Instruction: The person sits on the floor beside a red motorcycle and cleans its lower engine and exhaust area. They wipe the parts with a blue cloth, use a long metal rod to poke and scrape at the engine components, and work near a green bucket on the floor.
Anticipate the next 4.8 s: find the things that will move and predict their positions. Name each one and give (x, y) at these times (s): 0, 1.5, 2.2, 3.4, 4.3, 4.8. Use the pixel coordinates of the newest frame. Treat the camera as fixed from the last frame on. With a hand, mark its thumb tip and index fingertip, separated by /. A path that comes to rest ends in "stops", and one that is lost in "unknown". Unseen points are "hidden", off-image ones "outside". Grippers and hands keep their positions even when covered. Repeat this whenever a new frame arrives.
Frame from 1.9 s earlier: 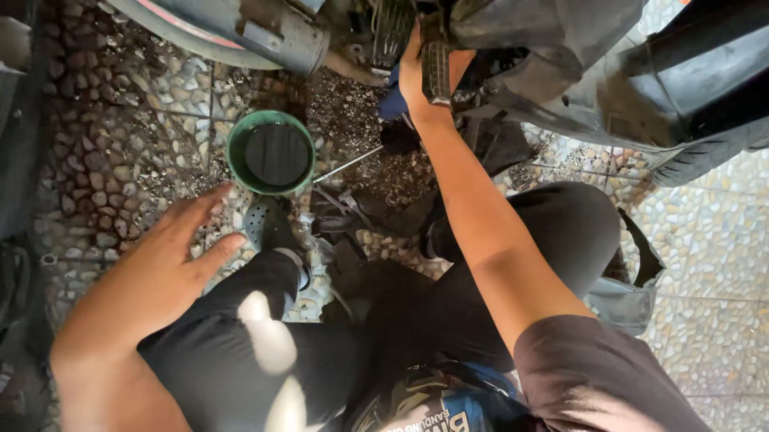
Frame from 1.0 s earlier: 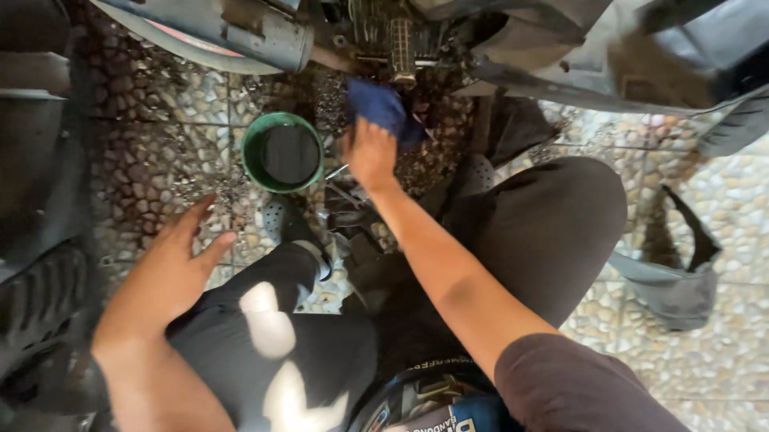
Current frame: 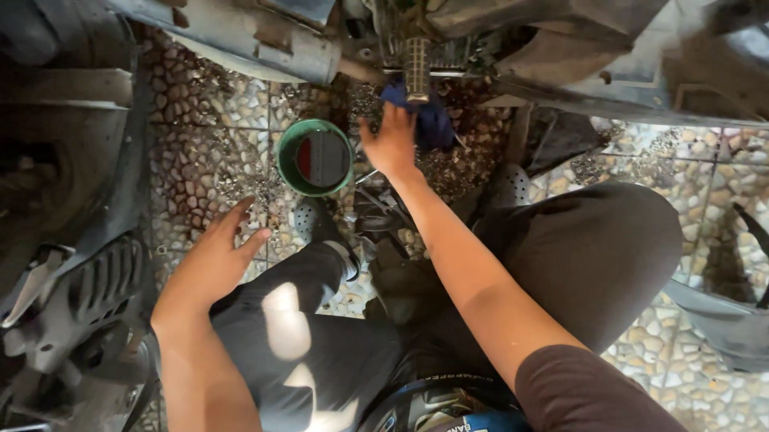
blue cloth: (427, 118) (394, 126) stops
left hand: (266, 231)/(249, 197) (281, 141)/(266, 119) (295, 124)/(290, 100) (313, 39)/(302, 24) (339, 37)/(339, 27) (333, 50)/(326, 37)
right hand: (362, 120)/(390, 91) (370, 111)/(373, 75) (410, 129)/(409, 99) (412, 107)/(432, 116) (417, 92)/(419, 91) (446, 82)/(423, 91)

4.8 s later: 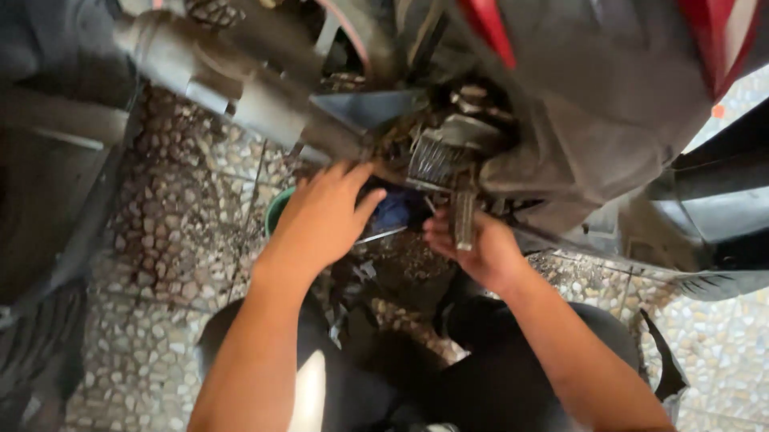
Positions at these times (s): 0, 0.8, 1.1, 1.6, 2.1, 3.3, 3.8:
left hand: (380, 194)/(370, 172) (390, 230)/(374, 206) (341, 255)/(321, 228) (314, 267)/(309, 235) (289, 260)/(287, 219) (311, 264)/(311, 225) (310, 260)/(310, 218)
right hand: (463, 212)/(440, 213) (467, 211)/(464, 212) (467, 192)/(474, 206) (457, 184)/(457, 181) (434, 234)/(423, 235) unknown

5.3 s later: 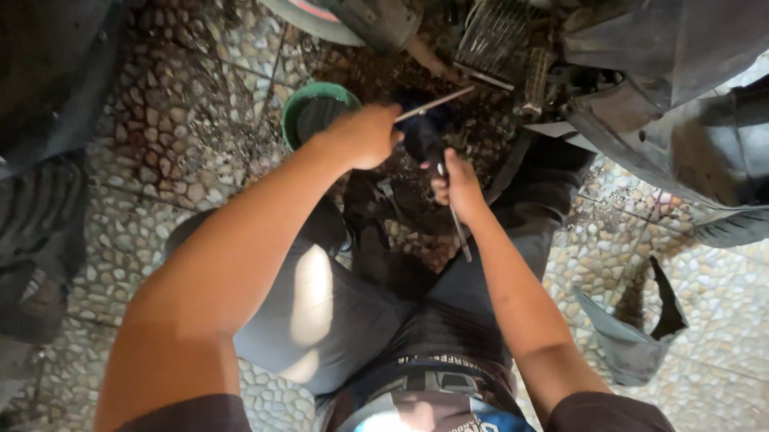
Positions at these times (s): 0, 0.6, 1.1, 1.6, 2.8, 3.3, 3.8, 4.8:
long metal T-handle rod: (433, 103) (409, 109) stops
thin metal T-handle rod: (455, 216) (449, 185) (446, 167) stops
left hand: (399, 134)/(392, 118) (349, 92)/(343, 67) (362, 70)/(356, 40) (376, 65)/(372, 38) unknown
right hand: (451, 147)/(433, 169) (434, 142)/(440, 147) (377, 176)/(377, 159) (415, 136)/(414, 133) outside (435, 1)/outside outside outside

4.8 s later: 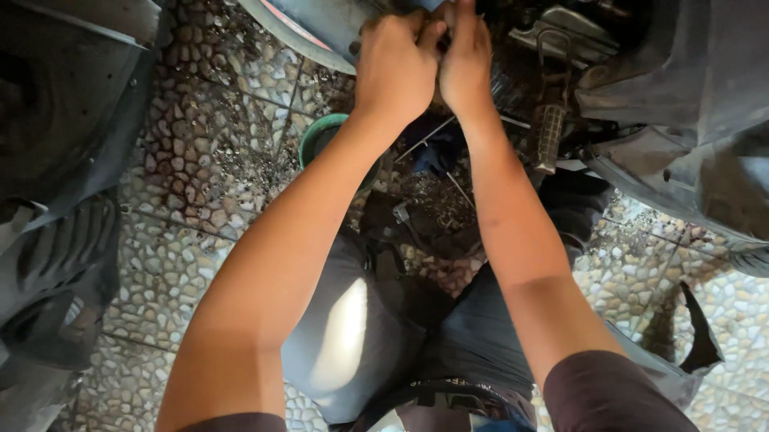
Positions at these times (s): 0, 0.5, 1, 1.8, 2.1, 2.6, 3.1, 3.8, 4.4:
small metal wrench: hidden hidden (461, 32) (424, 74) (477, 102) hidden hidden hidden hidden
left hand: (438, 23)/(433, 28) (382, 33)/(373, 9) (352, 23)/(355, 16) (376, 28)/(372, 21) (421, 142)/(408, 136) (408, 127)/(404, 127) (432, 80)/(430, 75) (426, 75)/(427, 66) (423, 70)/(434, 53)
right hand: (453, 23)/(451, 8) (421, 17)/(415, 36) (459, 4)/(450, 32) (411, 56)/(429, 57) (491, 103)/(462, 120) (488, 181)/(469, 180) (552, 284)/(538, 282) (668, 223)/(641, 218) (578, 97)/(572, 96)

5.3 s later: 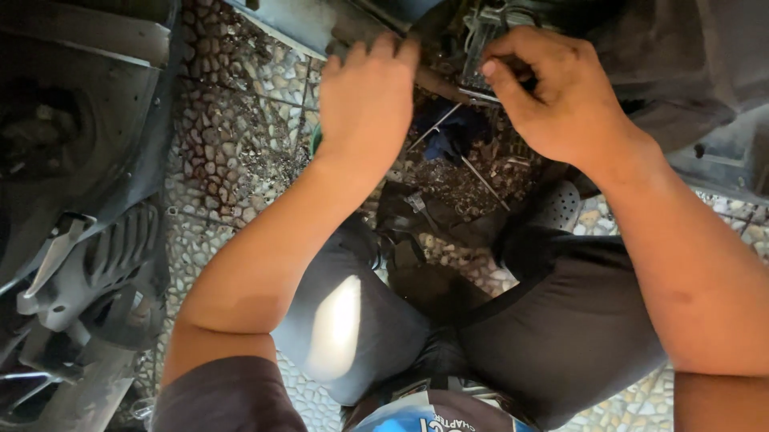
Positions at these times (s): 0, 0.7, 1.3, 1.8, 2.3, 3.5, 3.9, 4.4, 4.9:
left hand: (391, 74)/(404, 44) (389, 67)/(403, 43) (429, 53)/(415, 39) (426, 21)/(438, 30) (450, 18)/(462, 51) (380, 47)/(408, 73) (361, 26)/(393, 53) (445, 19)/(432, 48) (392, 110)/(369, 82)
right hand: (491, 68)/(495, 68) (489, 73)/(490, 71) (483, 77)/(485, 73) (493, 96)/(495, 88) (492, 119)/(491, 114) (467, 124)/(469, 116) (461, 120)/(469, 114) (436, 110)/(454, 49) (394, 67)/(416, 42)

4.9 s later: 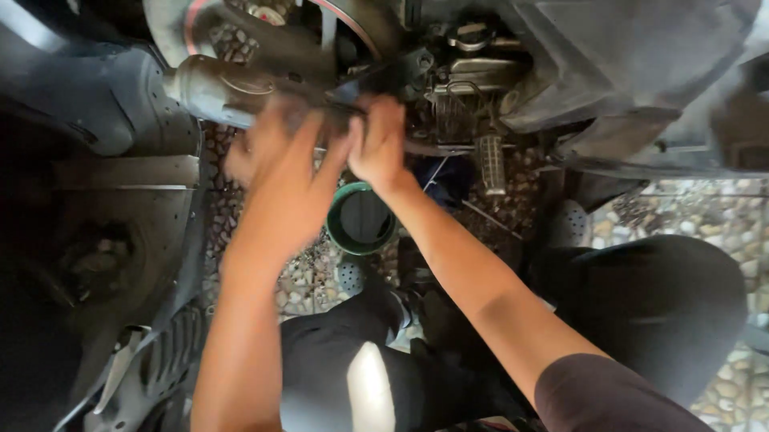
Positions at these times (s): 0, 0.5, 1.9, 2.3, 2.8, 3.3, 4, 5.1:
left hand: (344, 150)/(326, 134) (270, 197)/(274, 198) (280, 182)/(290, 182) (333, 63)/(342, 57) (335, 49)/(378, 91) (333, 73)/(375, 93) (303, 126)/(328, 138) (321, 122)/(336, 137)
right hand: (354, 119)/(366, 97) (348, 119)/(355, 100) (350, 96)/(357, 96) (343, 90)/(355, 103) (349, 98)/(353, 98) (343, 106)/(354, 109) (352, 127)/(358, 116) (365, 106)/(375, 105)

